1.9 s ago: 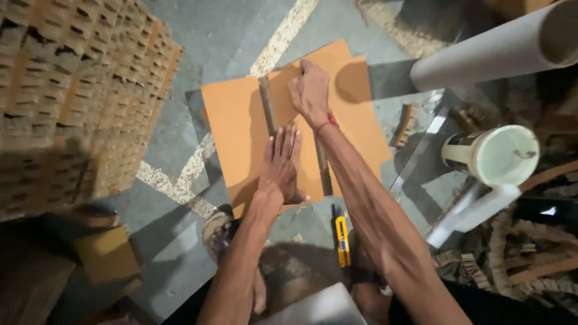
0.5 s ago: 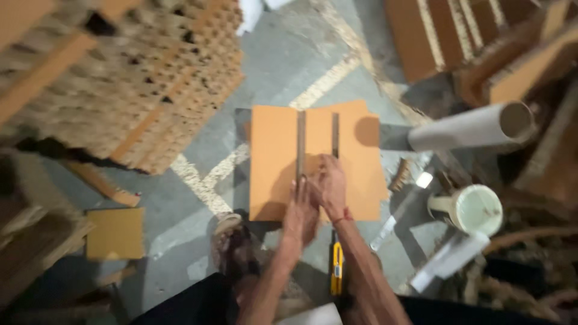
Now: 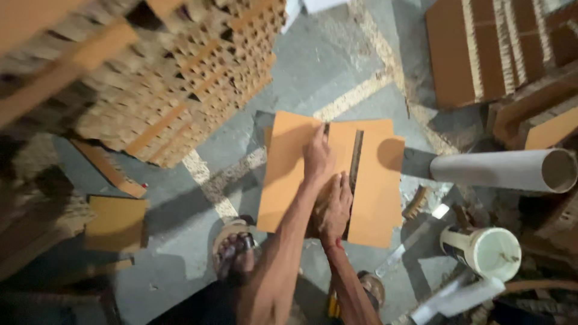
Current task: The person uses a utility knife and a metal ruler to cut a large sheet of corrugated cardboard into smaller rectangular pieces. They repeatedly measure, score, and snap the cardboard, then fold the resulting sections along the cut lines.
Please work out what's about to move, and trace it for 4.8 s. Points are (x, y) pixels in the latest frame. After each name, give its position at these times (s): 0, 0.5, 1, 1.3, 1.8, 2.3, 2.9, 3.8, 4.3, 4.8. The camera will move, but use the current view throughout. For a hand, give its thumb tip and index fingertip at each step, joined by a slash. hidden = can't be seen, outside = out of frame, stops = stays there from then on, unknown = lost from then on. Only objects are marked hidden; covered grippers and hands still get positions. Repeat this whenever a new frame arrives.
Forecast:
grooved brown honeycomb cardboard sheet: (332, 181) (336, 178) (336, 180) (336, 181) (330, 180) (314, 185) (314, 189) (313, 195) (313, 201) (319, 192)
left hand: (324, 136)/(324, 125) (329, 136)/(323, 140) (324, 168)/(323, 163) (321, 183)/(319, 178) (314, 208)/(314, 206) (309, 244)/(312, 234) (278, 229)/(272, 234) (297, 205)/(283, 182) (294, 204)/(282, 185) (301, 200)/(287, 177)
right hand: (325, 197)/(338, 177) (324, 202)/(341, 179) (327, 198)/(339, 179) (331, 194)/(338, 178) (321, 202)/(335, 179) (321, 204)/(322, 180) (322, 205)/(323, 182) (307, 205)/(317, 187) (348, 224)/(376, 222) (330, 217)/(356, 186)

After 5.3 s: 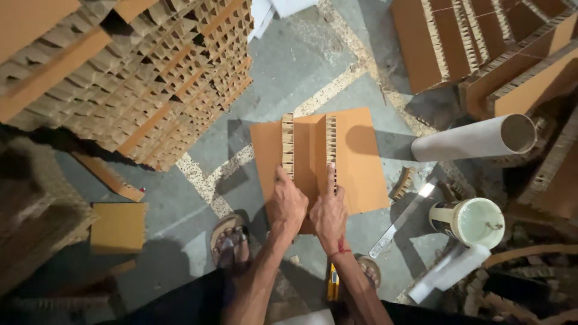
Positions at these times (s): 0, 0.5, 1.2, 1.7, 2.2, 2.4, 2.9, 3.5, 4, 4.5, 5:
grooved brown honeycomb cardboard sheet: (307, 173) (302, 185) (362, 134) outside hidden hidden hidden hidden hidden hidden hidden
flat brown cardboard sheet: (322, 165) (322, 165) (322, 165) (322, 165) (311, 173) (312, 173) (316, 169) (316, 157) stops
yellow utility knife: (333, 278) (333, 278) hidden hidden (326, 291) (326, 288) (337, 237) (298, 114) (293, 112) (294, 112) (294, 121)
left hand: (294, 190)/(279, 172) (291, 194)/(277, 175) (245, 141)/(210, 84) unknown
right hand: (320, 200)/(335, 166) (316, 205)/(332, 173) (432, 153)/(437, 147) outside (324, 260)/(340, 254) (326, 267)/(336, 261) (344, 219)/(335, 213) (300, 123)/(303, 108) (298, 121)/(301, 107) (298, 120)/(297, 109) (298, 126)/(297, 112)

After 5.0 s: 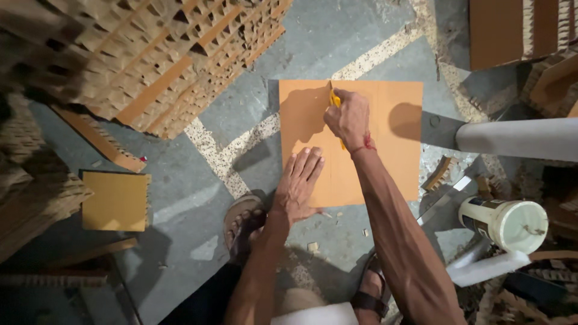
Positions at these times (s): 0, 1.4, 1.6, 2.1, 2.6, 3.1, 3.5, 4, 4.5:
yellow utility knife: (338, 107) (327, 232) (323, 236) (319, 236) (371, 224) (380, 129) (378, 122) (377, 152) (371, 219)
left hand: (326, 212)/(321, 157) (315, 205)/(316, 167) (315, 222)/(315, 169) (315, 225)/(324, 177) (323, 230)/(327, 176) (327, 227)/(336, 172) (327, 225)/(337, 172) stops
right hand: (335, 107)/(337, 89) (326, 238)/(328, 222) (322, 240)/(326, 223) (316, 243)/(323, 225) (364, 227)/(376, 212) (378, 127)/(386, 112) (375, 124)/(381, 112) (375, 155)/(377, 149) (372, 224)/(372, 213)

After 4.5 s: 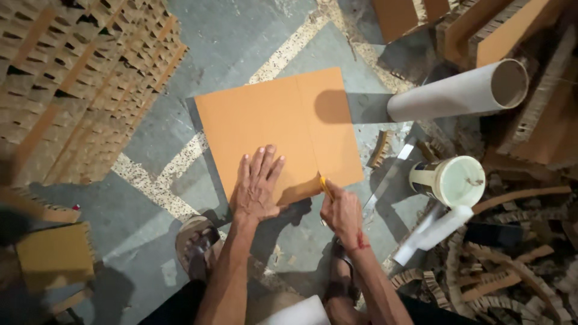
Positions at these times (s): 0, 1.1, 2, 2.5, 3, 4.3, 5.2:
yellow utility knife: (326, 188) (371, 231) (323, 216) (313, 231) (307, 221) (305, 220) (307, 216)
steel ruler: (387, 181) (387, 178) (314, 150) (289, 143) (279, 142) (270, 140) (272, 138)
left hand: (286, 205)/(280, 156) (292, 215)/(281, 159) (278, 180)/(249, 146) (274, 171)/(254, 141) (276, 172)/(259, 142) (274, 170)/(264, 142) (274, 169)/(264, 142)
right hand: (328, 192)/(326, 181) (360, 211)/(372, 220) (313, 206)/(310, 208) (301, 207)/(304, 209) (295, 201)/(298, 201) (291, 200)/(294, 202) (292, 198)/(295, 200)

